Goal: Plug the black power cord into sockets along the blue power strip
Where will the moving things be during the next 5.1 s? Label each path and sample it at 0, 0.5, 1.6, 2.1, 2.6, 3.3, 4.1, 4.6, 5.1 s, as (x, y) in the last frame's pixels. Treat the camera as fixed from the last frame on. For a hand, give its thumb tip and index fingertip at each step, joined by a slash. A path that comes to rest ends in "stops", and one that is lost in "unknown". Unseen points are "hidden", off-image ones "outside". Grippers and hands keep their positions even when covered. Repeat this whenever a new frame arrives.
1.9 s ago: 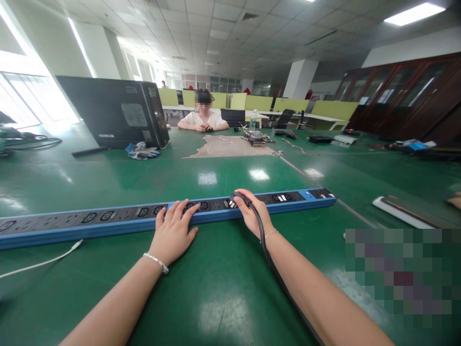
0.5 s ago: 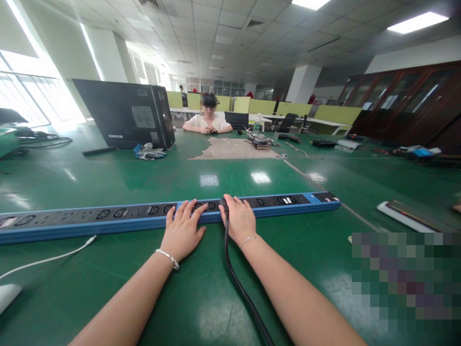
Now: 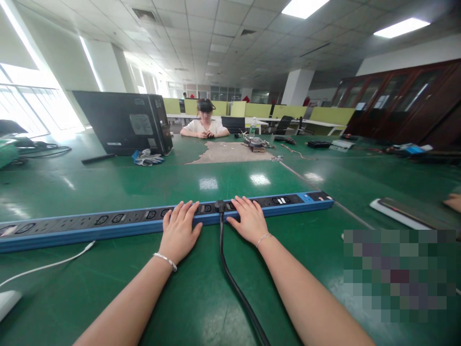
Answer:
black power cord: (226, 269) (222, 265) (222, 268) (224, 274) (227, 276) (224, 275) (224, 275) (232, 260) (172, 287)
left hand: (198, 222)/(198, 204) (226, 206)/(221, 207) (224, 203)/(222, 208) (224, 202)/(222, 207) (225, 203)/(222, 207) (225, 202)/(221, 205) (224, 201)/(220, 206) (232, 165)/(223, 168) (176, 202)/(168, 207)
right hand: (228, 217)/(230, 201) (235, 206)/(233, 199) stops

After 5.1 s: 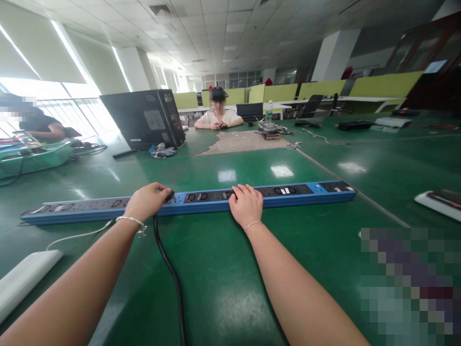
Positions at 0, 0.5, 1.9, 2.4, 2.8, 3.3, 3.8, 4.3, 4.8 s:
black power cord: (169, 263) (170, 263) (166, 261) (169, 264) (171, 267) (172, 269) (174, 271) (170, 270) (156, 265)
left hand: (172, 190)/(167, 194) (176, 190)/(172, 195) (183, 193)/(177, 197) (182, 193)/(177, 197) (181, 193)/(175, 197) (182, 193)/(176, 196) (182, 193)/(177, 195) (181, 194)/(177, 196) (152, 177)/(149, 180)
right hand: (234, 195)/(233, 188) (234, 195)/(233, 189) (234, 195)/(232, 189) (234, 195)/(232, 189) (232, 196)/(231, 189) (232, 195)/(231, 189) (232, 196)/(231, 190) (217, 205)/(213, 195) (217, 206)/(214, 194)

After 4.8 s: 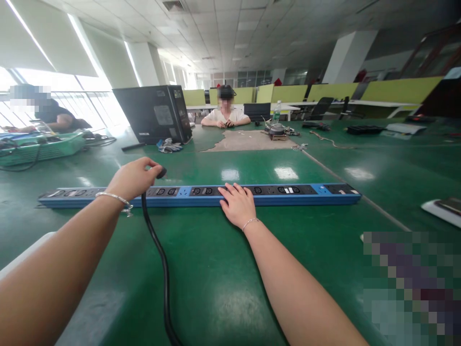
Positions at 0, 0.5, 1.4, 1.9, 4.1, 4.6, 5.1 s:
black power cord: (161, 252) (129, 258) (133, 258) stops
left hand: (161, 168)/(157, 172) (138, 183)/(128, 195) (150, 186)/(141, 189) stops

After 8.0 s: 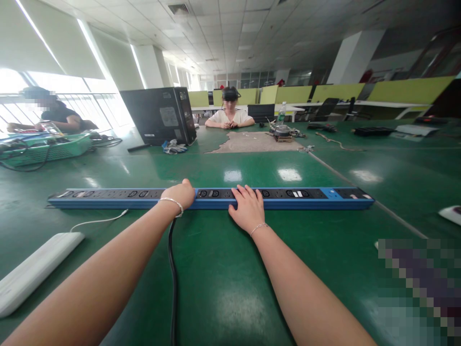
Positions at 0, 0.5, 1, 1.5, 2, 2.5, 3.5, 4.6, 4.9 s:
black power cord: (172, 263) (171, 259) (178, 251) (198, 260) (208, 261) (209, 257) (214, 248) (220, 250) (219, 251)
left hand: (192, 190)/(186, 189) (193, 191)/(185, 191) (183, 166)/(177, 175) (221, 185)/(216, 197) (226, 191)/(222, 199) (232, 188)/(225, 186) (216, 200)/(212, 189) stops
right hand: (231, 204)/(231, 190) (231, 205)/(233, 190) (231, 205)/(233, 189) (232, 205)/(233, 189) (232, 205)/(233, 189) (232, 205)/(233, 190) (220, 202)/(223, 188) (225, 200)/(223, 188) (224, 200)/(224, 188)

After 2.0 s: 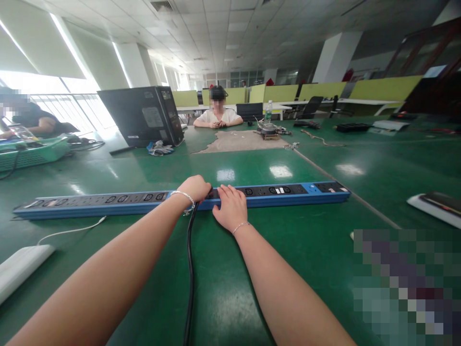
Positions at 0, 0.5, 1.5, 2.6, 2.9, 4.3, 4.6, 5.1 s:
black power cord: (191, 263) (193, 260) (196, 250) (202, 251) (202, 253) (202, 251) (204, 252) (211, 248)
left hand: (209, 191)/(205, 199) (215, 188)/(209, 186) (200, 200)/(196, 190) (202, 201)/(196, 189) stops
right hand: (216, 204)/(217, 189) (216, 205)/(217, 189) (202, 202)/(206, 188) (207, 200)/(206, 188) (207, 200)/(207, 188) (209, 195)/(208, 188) (209, 195)/(208, 188) (216, 188)/(217, 180)

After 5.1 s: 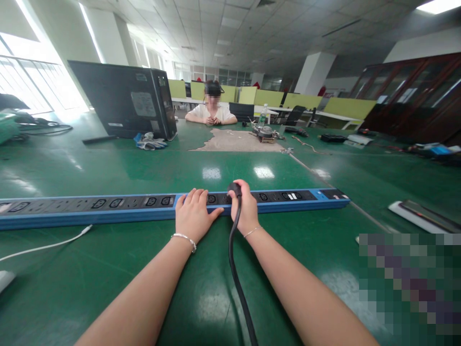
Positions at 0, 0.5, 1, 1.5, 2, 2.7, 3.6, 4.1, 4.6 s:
black power cord: (231, 259) (301, 258) (302, 262) (299, 266) (297, 271) (297, 273) (300, 275) (297, 270) (327, 271)
right hand: (233, 193)/(232, 184) (285, 181)/(279, 178) (281, 187)/(274, 185) (279, 190)/(272, 186) (276, 194)/(270, 189) (276, 194)/(271, 188) (274, 193)/(272, 189) (275, 194)/(272, 189) (316, 186)/(301, 185)

